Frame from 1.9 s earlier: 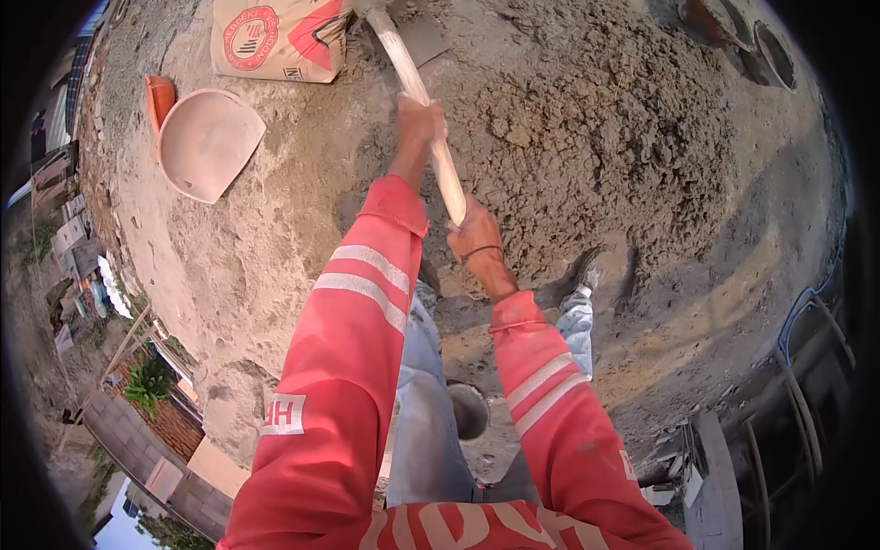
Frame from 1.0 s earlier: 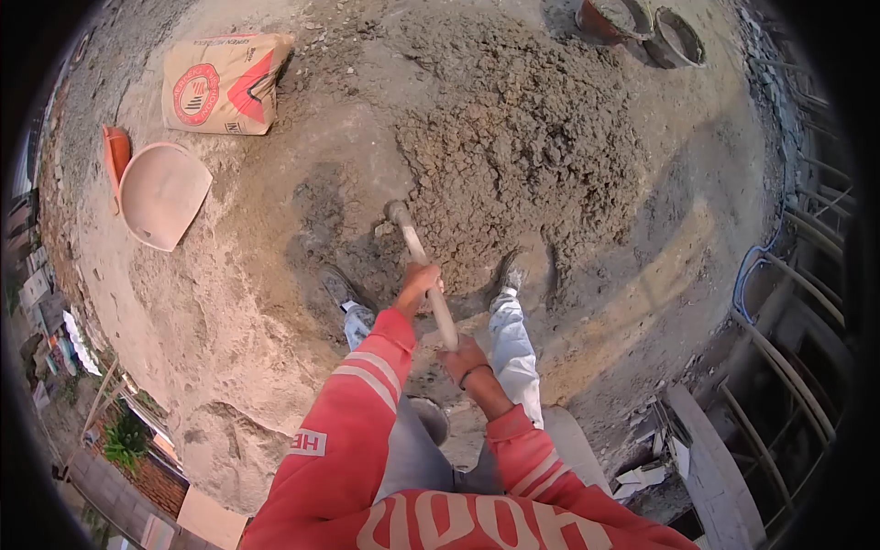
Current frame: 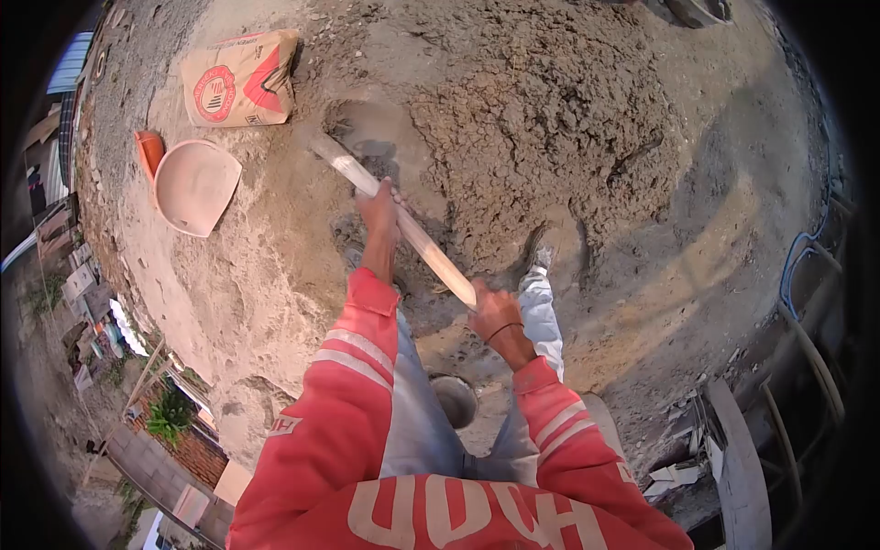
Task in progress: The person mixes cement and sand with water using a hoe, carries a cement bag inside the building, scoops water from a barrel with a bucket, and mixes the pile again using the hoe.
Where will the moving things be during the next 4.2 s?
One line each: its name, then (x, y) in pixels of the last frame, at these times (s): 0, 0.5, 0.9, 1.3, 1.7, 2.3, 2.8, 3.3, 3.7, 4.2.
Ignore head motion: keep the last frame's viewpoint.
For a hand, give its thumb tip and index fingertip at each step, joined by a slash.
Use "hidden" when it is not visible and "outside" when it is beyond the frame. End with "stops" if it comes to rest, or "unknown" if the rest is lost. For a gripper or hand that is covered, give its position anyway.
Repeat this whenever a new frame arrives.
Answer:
wooden-handled hoe: (380, 195) (432, 236) (442, 246) (620, 279) (400, 226) (333, 257) (414, 273) (580, 262) (499, 298) (313, 213)
left hand: (389, 179)/(382, 182) (453, 241)/(440, 239) (454, 232)/(456, 236) (616, 247)/(614, 255) (396, 197)/(394, 204) (349, 255)/(343, 258) (434, 266)/(434, 270) (584, 238)/(578, 246) (516, 284)/(513, 289) (332, 206)/(332, 211)
right hand: (475, 312)/(478, 290) (461, 348)/(475, 331) (507, 340)/(519, 323) (725, 383)/(733, 369) (501, 344)/(504, 328) (382, 338)/(387, 322) (438, 350)/(447, 343) (682, 374)/(687, 352) (616, 401)/(619, 387) (359, 294)/(364, 274)

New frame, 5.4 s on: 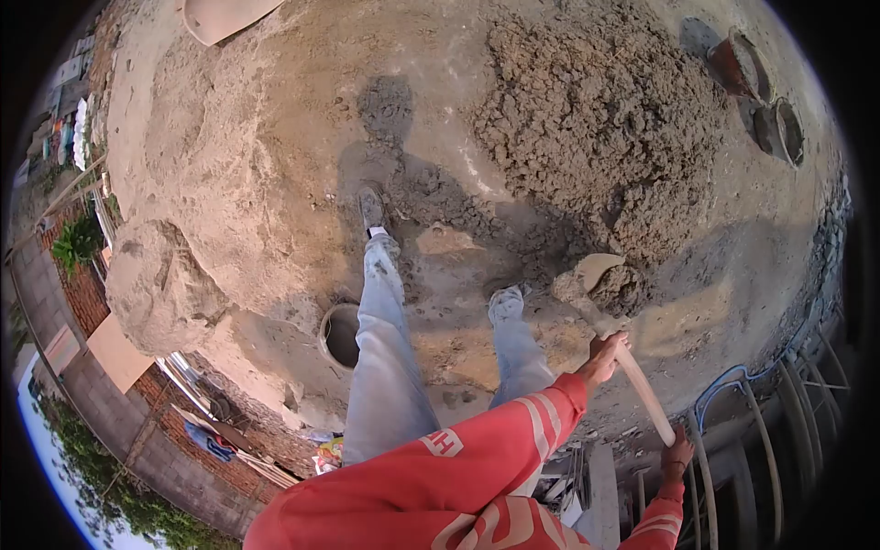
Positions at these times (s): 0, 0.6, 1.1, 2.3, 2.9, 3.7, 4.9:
wooden-handled hoe: (616, 348) (280, 106) (316, 163) (362, 251) (336, 242) (652, 344) (432, 269)
left hand: (623, 330)/(619, 332) (300, 108)/(290, 110) (337, 164)/(330, 167) (363, 230)/(363, 234) (351, 231)/(353, 235) (663, 339)/(658, 337) (463, 290)/(447, 288)
right hand: (667, 439)/(675, 432) (307, 196)/(317, 179) (346, 248)/(359, 229) (450, 346)/(452, 327) (381, 302)/(387, 287) (680, 444)/(689, 428) (465, 336)/(467, 337)

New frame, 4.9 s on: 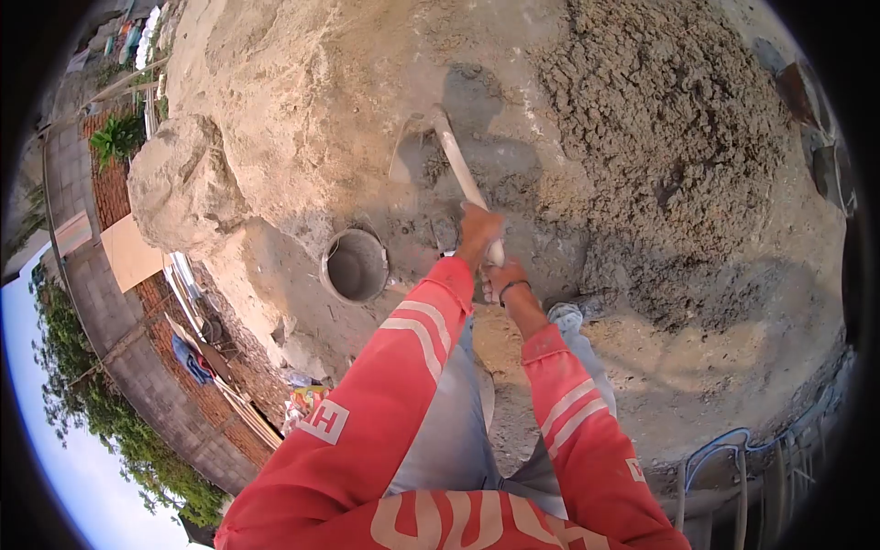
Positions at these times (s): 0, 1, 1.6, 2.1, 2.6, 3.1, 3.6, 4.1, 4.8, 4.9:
wooden-handled hoe: (463, 179) (621, 246) outside (453, 7) (551, 72) (678, 223) (582, 269) (279, 166) (240, 5) outside
left hand: (492, 214)/(475, 210) (643, 247)/(633, 249) outside (468, 40)/(463, 44) (568, 94)/(562, 94) (676, 192)/(671, 195) (592, 225)/(584, 233) (288, 142)/(287, 152) outside/(252, 3) outside
right hand: (482, 265)/(484, 268) (626, 421)/(639, 411) (386, 17)/(393, 23) (431, 66)/(434, 72) (537, 144)/(543, 151) (689, 392)/(702, 382) (629, 424)/(639, 418) (316, 288)/(346, 250) outside outside

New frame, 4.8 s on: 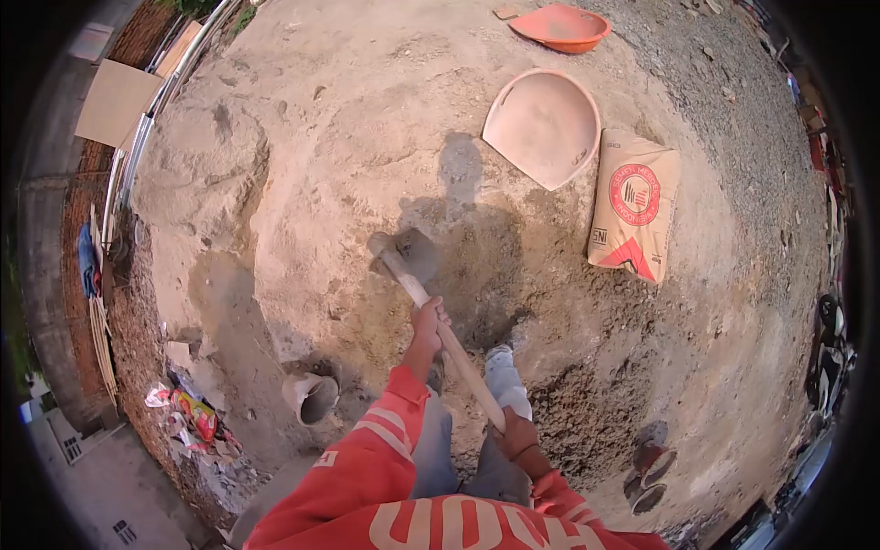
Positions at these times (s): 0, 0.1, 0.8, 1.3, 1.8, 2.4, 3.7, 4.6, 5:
wooden-handled hoe: (430, 311) (425, 250) (391, 147) (438, 230) (470, 279) (469, 265) (459, 303) (677, 201) (664, 159)
pale pink plastic scoop pan: (543, 126) (543, 126) (543, 126) (543, 126) (543, 126) (557, 160) (730, 248) stops
left hand: (440, 297)/(435, 301) (440, 235)/(431, 240) (404, 159)/(392, 161) (449, 227)/(447, 229) (479, 278)/(477, 285) (481, 272)/(475, 273) (476, 288)/(470, 286) (683, 220)/(675, 211) (690, 204)/(683, 198)
right hand: (495, 431)/(506, 419) (499, 377)/(507, 365) (389, 217)/(402, 208) (459, 317)/(470, 306) (504, 300)/(508, 299) (574, 148)/(580, 150) (443, 379)/(451, 385) (674, 272)/(675, 269) (674, 260)/(678, 258)

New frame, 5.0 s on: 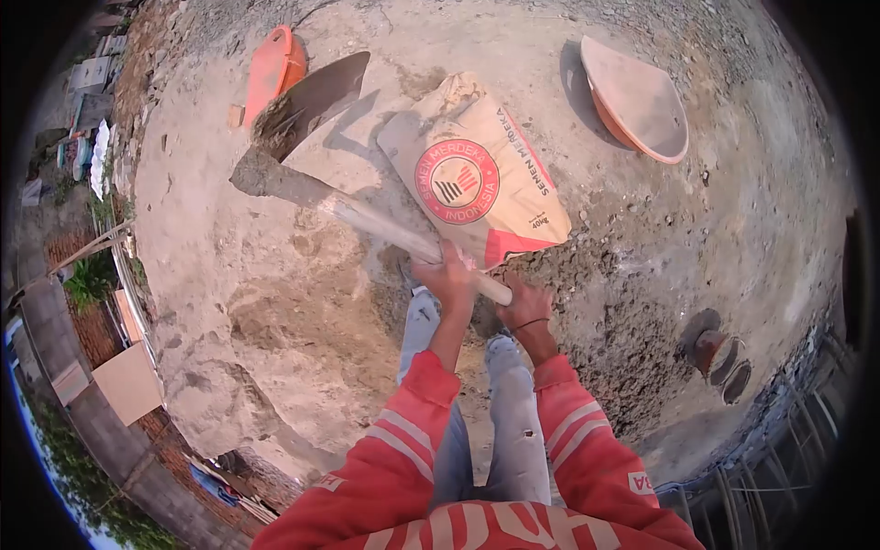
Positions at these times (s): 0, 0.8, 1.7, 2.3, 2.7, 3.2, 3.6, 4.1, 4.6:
wooden-handled hoe: (371, 223) (386, 188) (446, 143) (555, 138) (570, 117) (582, 46) (587, 48) (595, 71) (595, 71)
left hand: (448, 240)/(436, 236) (403, 190)/(400, 192) (470, 139)/(464, 139) (584, 134)/(567, 129) (501, 213)/(500, 218) (429, 256)/(431, 261) (438, 248)/(438, 253) (442, 236)/(438, 243) (431, 228)/(444, 230)
right hand: (501, 298)/(507, 288) (445, 264)/(452, 250) (495, 221)/(498, 208) (590, 222)/(596, 218) (608, 189)/(620, 168) (614, 53)/(625, 33) (613, 38)/(626, 31) (603, 164)/(609, 176) (545, 176)/(550, 190)

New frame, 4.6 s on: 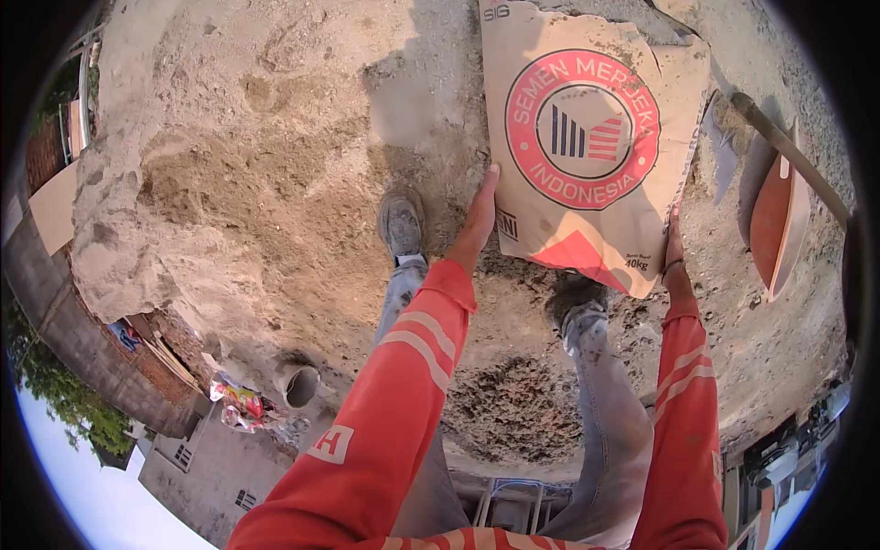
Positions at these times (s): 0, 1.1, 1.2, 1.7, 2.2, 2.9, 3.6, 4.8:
brown paper cement bag: (588, 144) (431, 283) (429, 280) (316, 350) (369, 257) (177, 397) (235, 355) hidden
left hand: (490, 169)/(499, 172) (318, 315)/(332, 299) (323, 319)/(336, 313) (289, 376)/(334, 376) (358, 335)/(389, 337) (177, 436)/(218, 435) (205, 465)/(230, 416) outside/(137, 549)
right hand: (676, 210)/(655, 215) (491, 387)/(500, 375) (493, 386)/(500, 379) (418, 404)/(501, 389) (429, 204)/(550, 240) (165, 364)/(451, 370) (140, 354)/(213, 353) unknown

